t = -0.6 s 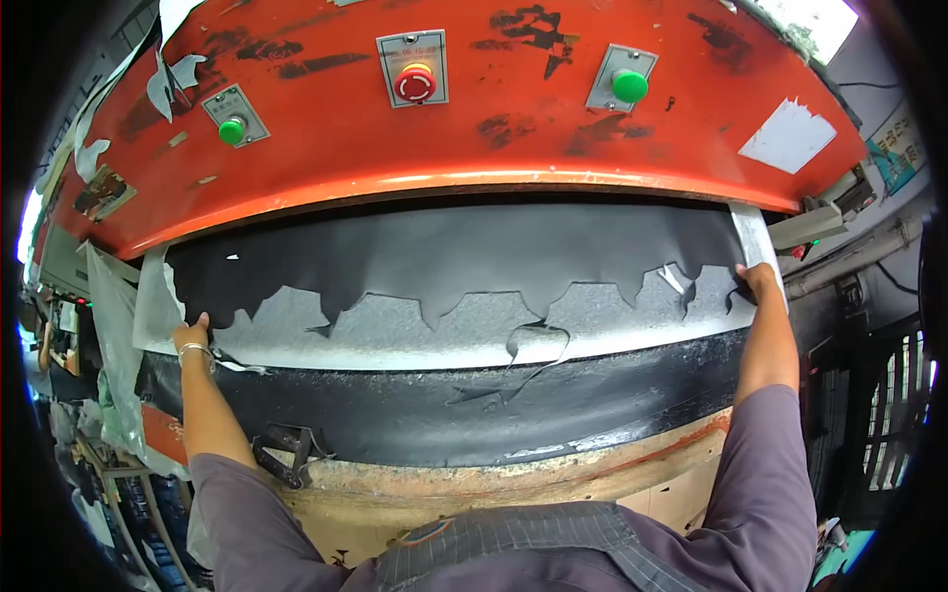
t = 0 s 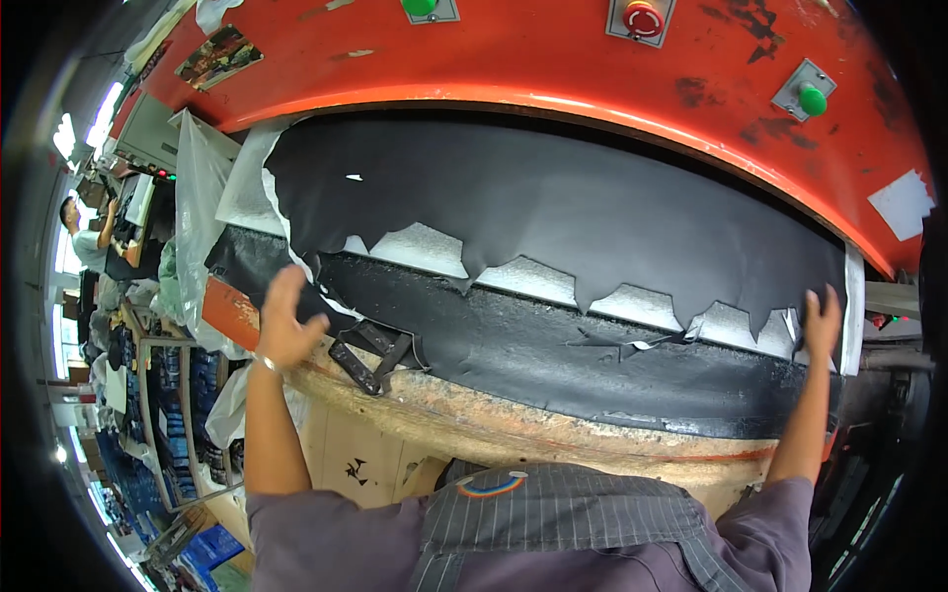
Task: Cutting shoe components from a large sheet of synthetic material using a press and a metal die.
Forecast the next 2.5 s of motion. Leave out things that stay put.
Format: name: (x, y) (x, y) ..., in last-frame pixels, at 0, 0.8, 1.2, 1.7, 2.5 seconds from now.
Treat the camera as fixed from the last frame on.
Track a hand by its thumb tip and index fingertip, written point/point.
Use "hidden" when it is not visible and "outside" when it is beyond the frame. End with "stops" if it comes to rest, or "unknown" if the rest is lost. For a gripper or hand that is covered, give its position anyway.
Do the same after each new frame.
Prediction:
black synthetic leather sheet: (548, 215) (599, 205) stops
metal cutting die: (370, 355) (457, 385) (749, 420) (821, 284) (810, 281)
left hand: (318, 322)/(299, 270) (441, 449)/(464, 356) (734, 448)/(762, 366) (796, 317)/(795, 293) (764, 299)/(761, 280)
right hand: (812, 294)/(826, 281) (653, 429)/(663, 375) (804, 452)/(796, 427) (806, 298)/(813, 293) (808, 318)/(821, 303)

